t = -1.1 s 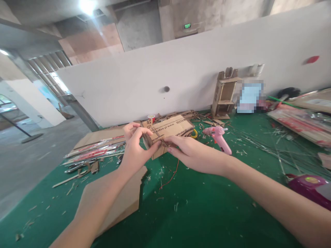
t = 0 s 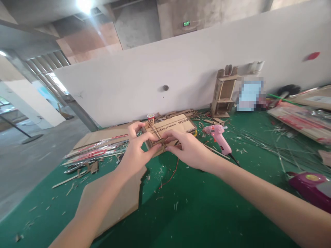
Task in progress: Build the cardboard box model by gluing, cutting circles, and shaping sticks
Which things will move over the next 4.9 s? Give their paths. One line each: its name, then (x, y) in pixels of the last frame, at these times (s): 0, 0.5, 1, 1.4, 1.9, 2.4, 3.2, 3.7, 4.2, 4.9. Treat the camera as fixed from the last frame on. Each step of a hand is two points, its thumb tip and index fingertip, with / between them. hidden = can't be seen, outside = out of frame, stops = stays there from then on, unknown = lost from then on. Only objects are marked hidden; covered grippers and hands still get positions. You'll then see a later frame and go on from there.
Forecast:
printed cardboard box: (171, 130) (172, 135) (176, 138) (175, 136) (176, 137) (176, 137) (162, 135) (159, 142) (156, 138) (159, 131)
short thin stick: (156, 133) (156, 145) (155, 148) (155, 147) (156, 144) (156, 143) (152, 152) (154, 167) (164, 162) (166, 149)
left hand: (159, 145)/(157, 144) (149, 137)/(148, 128) (149, 136)/(154, 131) (150, 137)/(153, 130) (150, 137)/(152, 133) (151, 138)/(151, 136) (144, 140)/(146, 129) (156, 142)/(152, 130) (155, 140)/(146, 133) (154, 151)/(150, 160)
right hand: (170, 147)/(161, 140) (166, 160)/(159, 155) (161, 164)/(159, 159) (163, 162)/(161, 159) (163, 159)/(164, 162) (169, 159)/(165, 163) (167, 164)/(166, 165) (162, 168)/(163, 167) (170, 158)/(167, 152) (175, 151)/(168, 151)

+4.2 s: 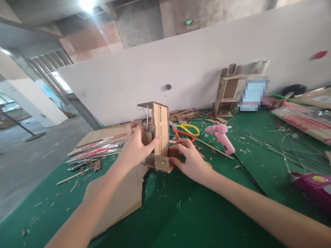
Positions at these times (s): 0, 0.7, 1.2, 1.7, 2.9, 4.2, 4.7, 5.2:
printed cardboard box: (159, 136) (163, 129) (161, 131) (161, 128) (162, 129) (162, 130) (162, 132) (161, 137)
short thin stick: (167, 161) (169, 148) (169, 152) hidden hidden (167, 147) (167, 144) (173, 145)
left hand: (159, 139)/(149, 132) (157, 149)/(154, 158) (158, 154)/(155, 164) (163, 155)/(163, 155) (169, 160)/(170, 151) (158, 160)/(159, 149) (154, 157)/(155, 146) (151, 158)/(150, 149)
right hand: (173, 157)/(170, 151) (178, 150)/(171, 150) (175, 151)/(169, 152) (176, 146)/(173, 148) (178, 148)/(173, 148) (182, 149)/(179, 151) (182, 149)/(181, 148) (183, 143)/(189, 151)

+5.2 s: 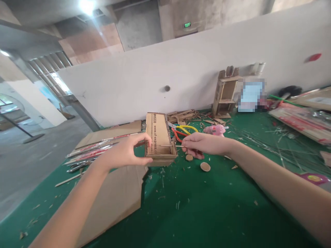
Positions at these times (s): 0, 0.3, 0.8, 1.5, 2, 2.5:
printed cardboard box: (159, 139) (156, 139) (137, 107) (170, 121) (182, 122) (183, 122)
short thin stick: (171, 146) (179, 142) (164, 162) hidden hidden (161, 154)
left hand: (150, 159)/(149, 151) (148, 154)/(146, 146) (143, 139)/(141, 132) (169, 163)/(168, 148) (169, 159)/(169, 138) (154, 157)/(153, 159)
right hand: (181, 145)/(187, 153) (188, 143)/(190, 146) (172, 158)/(171, 149) (190, 132)/(183, 114) (185, 127)/(184, 118) (186, 126)/(191, 114)

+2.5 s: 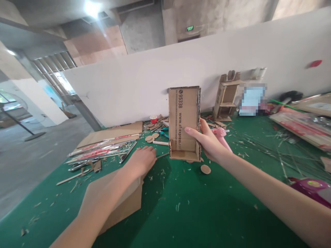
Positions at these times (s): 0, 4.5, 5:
printed cardboard box: (185, 124) (166, 144) (166, 144)
short thin stick: (162, 156) (145, 156) (145, 156)
left hand: (155, 158)/(154, 160) (133, 139)/(128, 136) unknown
right hand: (188, 128)/(192, 117) (198, 115)/(193, 117) (182, 128)/(176, 120)

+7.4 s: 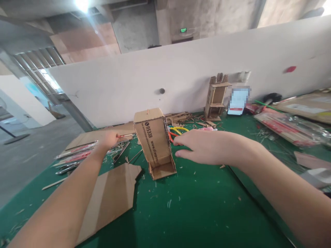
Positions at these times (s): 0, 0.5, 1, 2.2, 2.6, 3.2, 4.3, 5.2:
wooden chopstick: hidden (109, 121) (136, 164) (163, 156) (163, 173) (177, 173) (159, 177) (169, 170)
wooden chopstick: hidden (109, 121) (138, 167) (165, 165) (169, 193) hidden hidden hidden
clear and red plastic chopstick wrapper: hidden (113, 115) (115, 138) hidden hidden (27, 198) stops
right hand: (179, 152)/(180, 153) (180, 152)/(180, 151) (167, 141)/(168, 147) (187, 134)/(185, 141) (186, 161)/(182, 163) (184, 171)/(186, 174) (183, 165)/(185, 169) (188, 165)/(188, 168)

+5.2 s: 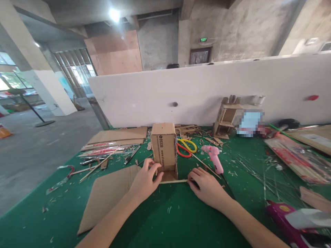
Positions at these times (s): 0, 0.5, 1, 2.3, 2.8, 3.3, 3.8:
wooden chopstick: (174, 181) (174, 179) (168, 188) (170, 185) (170, 185) (170, 191) (164, 188)
wooden chopstick: hidden hidden (174, 179) (135, 168) (144, 179) (174, 187) (172, 188)
left hand: (161, 173)/(161, 168) (165, 177)/(164, 164) (157, 173)/(157, 165) (123, 164)/(124, 167) (132, 173)/(133, 176) (159, 183)/(159, 188) (150, 168)/(147, 175)
right hand: (190, 179)/(190, 183) (188, 178)/(189, 182) (186, 184)/(184, 187) (188, 186)/(181, 176) (188, 184)/(183, 175) (183, 194)/(181, 178) (185, 184)/(184, 186)

